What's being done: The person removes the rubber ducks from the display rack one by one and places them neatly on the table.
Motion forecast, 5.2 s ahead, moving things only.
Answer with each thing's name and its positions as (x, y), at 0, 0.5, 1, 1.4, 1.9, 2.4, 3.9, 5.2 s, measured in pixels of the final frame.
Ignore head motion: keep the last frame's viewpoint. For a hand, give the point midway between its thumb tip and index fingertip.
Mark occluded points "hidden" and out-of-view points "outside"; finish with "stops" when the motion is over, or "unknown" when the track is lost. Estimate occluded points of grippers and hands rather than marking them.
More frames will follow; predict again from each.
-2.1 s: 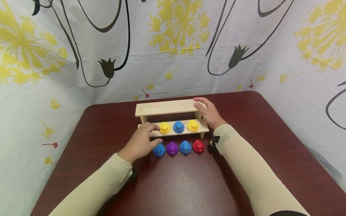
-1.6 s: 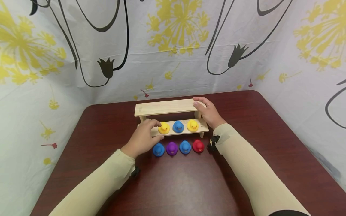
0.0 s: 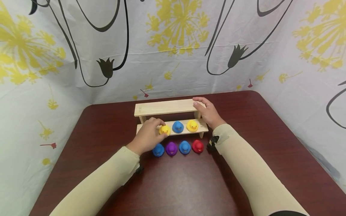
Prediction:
yellow rubber duck: (165, 130) (165, 136) (164, 142) (165, 148) (165, 153) (165, 157) (165, 160) (165, 160)
left hand: (169, 131) (169, 137) (168, 144) (168, 149) (169, 155) (169, 159) (168, 149) (144, 105)

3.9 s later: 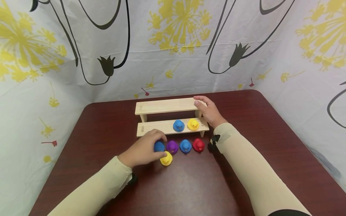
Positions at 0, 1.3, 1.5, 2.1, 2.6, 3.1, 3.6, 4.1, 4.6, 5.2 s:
left hand: (169, 148) (145, 103) (147, 103) stops
right hand: (197, 100) (198, 101) (198, 101) (197, 100) (198, 100) (198, 99) (205, 93) (192, 109) (183, 122) (181, 126)

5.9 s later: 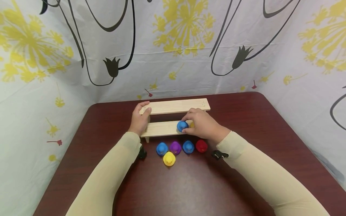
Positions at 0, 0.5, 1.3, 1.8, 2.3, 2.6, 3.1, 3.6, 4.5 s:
blue rubber duck: (183, 126) (185, 132) (184, 152) (184, 156) stops
right hand: (185, 127) (188, 135) (187, 153) (186, 159) (186, 161) (186, 161) (186, 161) (188, 147) (200, 125)

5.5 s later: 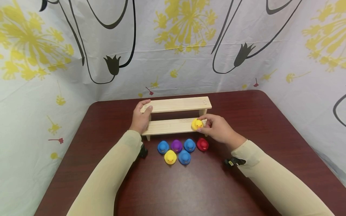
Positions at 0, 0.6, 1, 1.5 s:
yellow rubber duck: (197, 124) (197, 135) (199, 144) (199, 154)
right hand: (201, 125) (200, 137) (203, 147) (202, 157)

